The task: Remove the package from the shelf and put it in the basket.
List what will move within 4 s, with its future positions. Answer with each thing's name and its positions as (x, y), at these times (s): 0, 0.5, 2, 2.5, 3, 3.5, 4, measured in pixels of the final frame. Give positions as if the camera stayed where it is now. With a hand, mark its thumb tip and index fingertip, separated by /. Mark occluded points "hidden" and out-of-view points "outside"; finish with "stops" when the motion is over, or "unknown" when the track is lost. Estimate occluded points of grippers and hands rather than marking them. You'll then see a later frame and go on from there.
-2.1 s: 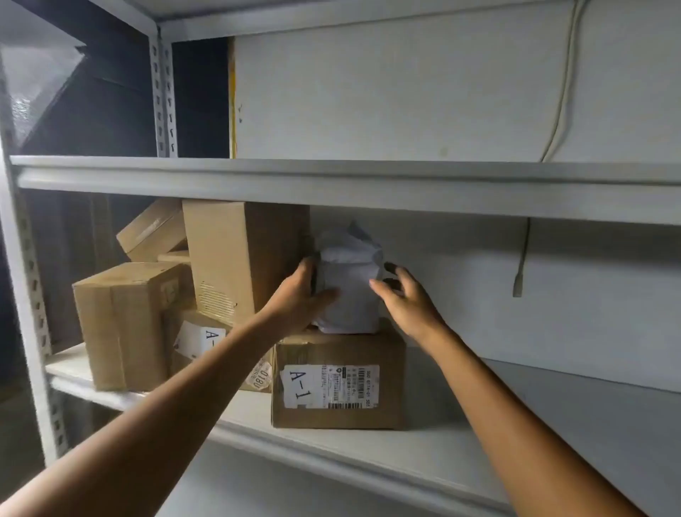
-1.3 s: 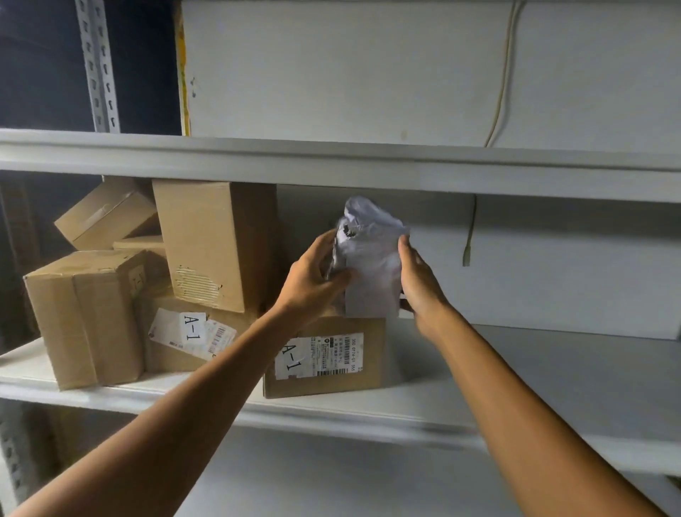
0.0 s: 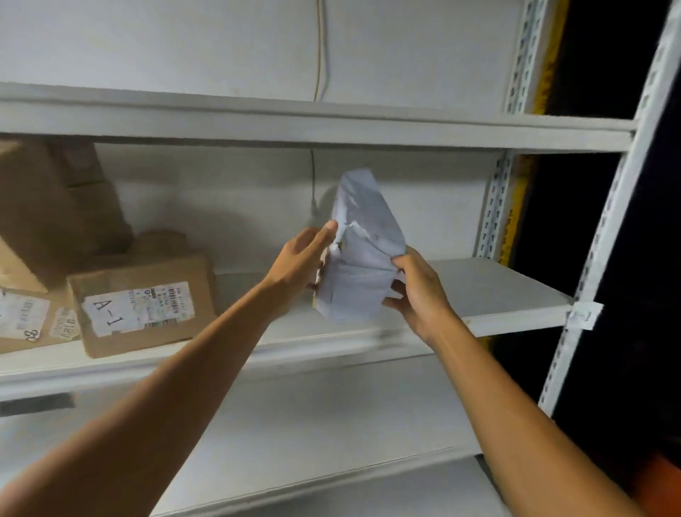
grey plastic mailer bag: (359, 247) (508, 314) outside outside outside outside outside
left hand: (343, 227)/(343, 242) (511, 346)/(502, 304) outside outside outside outside (506, 494)/(518, 469)
right hand: (390, 259)/(378, 247) (560, 329)/(551, 317) outside outside outside outside outside/(570, 497)

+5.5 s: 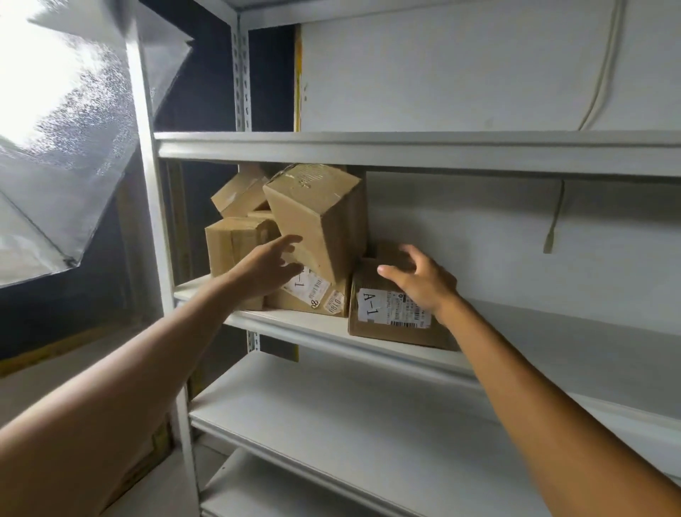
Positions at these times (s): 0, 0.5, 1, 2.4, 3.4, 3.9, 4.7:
plain brown cardboard box: (317, 220) (317, 215) (310, 216) outside hidden hidden hidden
left hand: (300, 267)/(304, 237) (302, 231)/(275, 200) (298, 225)/(274, 198) outside/(630, 308) unknown
right hand: (383, 264)/(399, 241) (328, 241)/(343, 212) (325, 235)/(343, 207) outside unknown

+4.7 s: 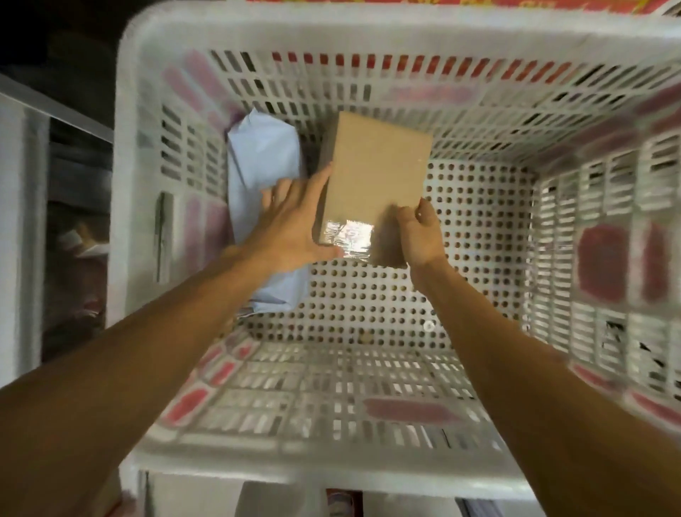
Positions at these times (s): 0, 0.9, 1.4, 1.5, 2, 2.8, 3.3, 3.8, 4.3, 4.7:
plain brown cardboard box: (372, 190) (341, 200) stops
left hand: (344, 249)/(326, 159) (316, 230)/(322, 190) outside unknown
right hand: (401, 208)/(400, 201) (358, 218)/(371, 202) outside unknown

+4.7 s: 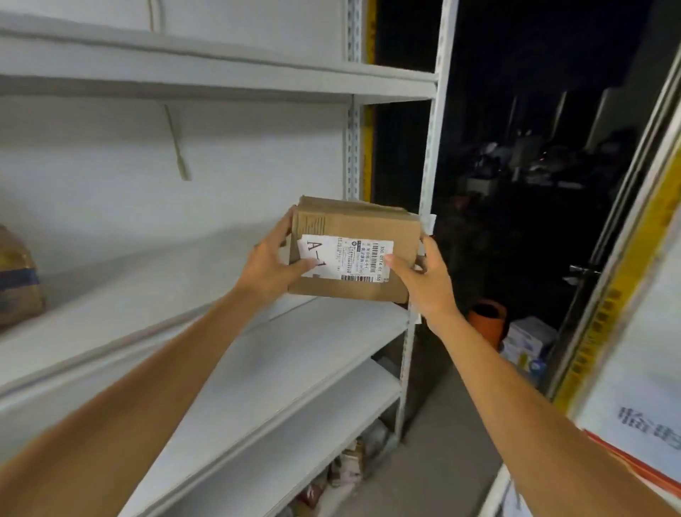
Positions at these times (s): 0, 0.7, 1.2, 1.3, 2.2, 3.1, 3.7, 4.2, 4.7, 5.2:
brown cardboard box with white A-1 label: (354, 252) (594, 385) (669, 501) (672, 516) outside outside outside outside outside hidden
left hand: (315, 260)/(296, 206) (571, 381)/(553, 330) (627, 474)/(625, 432) (630, 488)/(628, 449) outside outside outside (631, 408)/(636, 405) (501, 300)/(497, 284) (320, 291)/(311, 267)
right hand: (386, 255)/(406, 231) (658, 409)/outside outside outside outside outside outside (647, 411)/(648, 412) (537, 293)/(532, 276) (370, 272)/(358, 255)

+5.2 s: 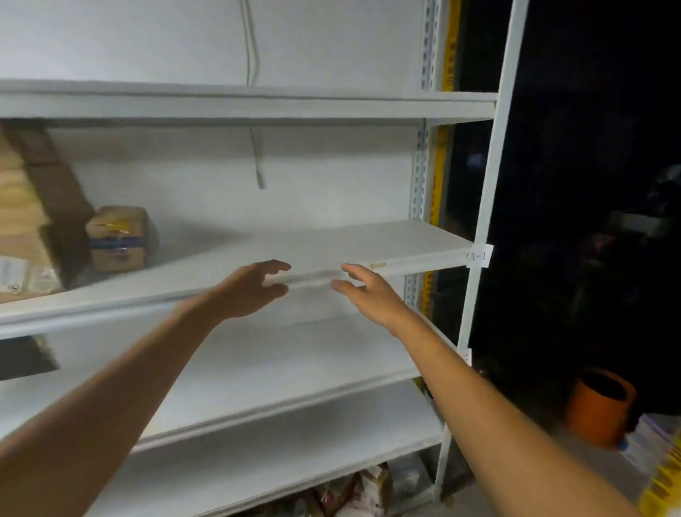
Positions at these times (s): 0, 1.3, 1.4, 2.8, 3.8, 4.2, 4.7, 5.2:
blue-checkered box with yellow tape: (117, 239) (110, 225) (114, 225) (134, 207) (302, 229) (464, 322) outside outside
left hand: (285, 288)/(289, 268) (102, 239)/(98, 220) (106, 234)/(102, 214) (133, 223)/(117, 209) (291, 251)/(292, 228) (443, 353)/(436, 312) outside/(651, 516) outside
right hand: (332, 282)/(339, 266) (144, 227)/(152, 221) (147, 224)/(154, 220) (144, 211)/(155, 204) (328, 247)/(344, 241) (499, 357)/(520, 349) outside outside

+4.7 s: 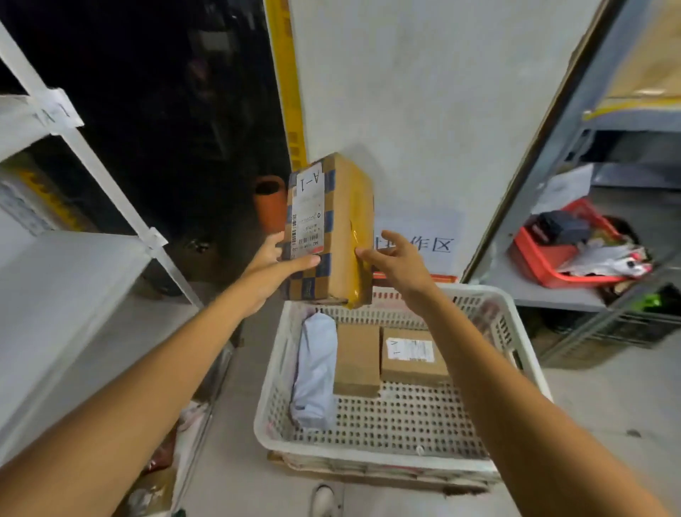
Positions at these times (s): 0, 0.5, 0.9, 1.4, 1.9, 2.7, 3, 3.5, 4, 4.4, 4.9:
blue-checkered box with yellow tape: (330, 231) (414, 303) (430, 338) (370, 340) (323, 334) (313, 336) (313, 336) hidden hidden hidden hidden
left hand: (320, 260)/(298, 235) (406, 319)/(395, 304) (432, 354)/(405, 336) (369, 362)/(353, 343) (325, 356)/(315, 334) (305, 330)/(306, 308) (234, 347)/(221, 316) outside unknown
right hand: (358, 248)/(375, 231) (436, 320)/(440, 318) (442, 348)/(451, 347) (383, 352)/(386, 348) (328, 353)/(338, 347) (321, 315)/(326, 307) (256, 306)/(259, 294) outside unknown

